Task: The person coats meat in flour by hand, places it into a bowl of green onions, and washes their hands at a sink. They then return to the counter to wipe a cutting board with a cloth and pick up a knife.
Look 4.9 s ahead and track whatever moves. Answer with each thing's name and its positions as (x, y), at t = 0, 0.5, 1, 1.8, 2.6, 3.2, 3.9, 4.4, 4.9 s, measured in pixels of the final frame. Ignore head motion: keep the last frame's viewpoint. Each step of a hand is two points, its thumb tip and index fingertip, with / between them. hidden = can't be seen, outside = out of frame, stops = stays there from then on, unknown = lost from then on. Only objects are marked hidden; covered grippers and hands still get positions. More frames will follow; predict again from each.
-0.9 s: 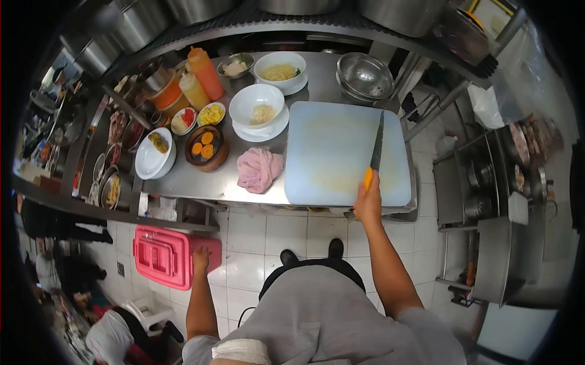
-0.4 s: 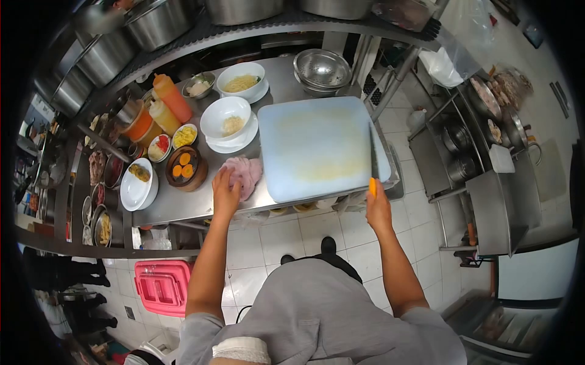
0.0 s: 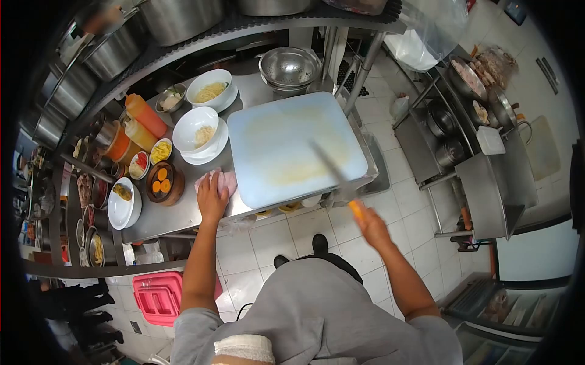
orange-handled knife: (341, 182) (407, 190) (413, 211) (278, 220) (286, 177) (251, 237) (305, 166) (311, 139) (315, 140)
pink cloth: (219, 184) (307, 168) (355, 139) (265, 234) (203, 176) (189, 271) (208, 284) (204, 192) (205, 190)
left hand: (225, 189)/(216, 173) (302, 176)/(309, 152) (370, 150)/(372, 139) (267, 252)/(260, 230) (206, 180)/(203, 168) (200, 283)/(182, 272) (204, 291)/(193, 285) (218, 212)/(208, 202) (220, 199)/(208, 200)
right hand: (356, 219)/(358, 201) (408, 206)/(411, 196) (411, 233)/(414, 223) (299, 231)/(288, 218) (313, 207)/(306, 191) (261, 249)/(256, 245) (328, 181)/(317, 166) (347, 152)/(341, 141) (334, 228)/(331, 227)

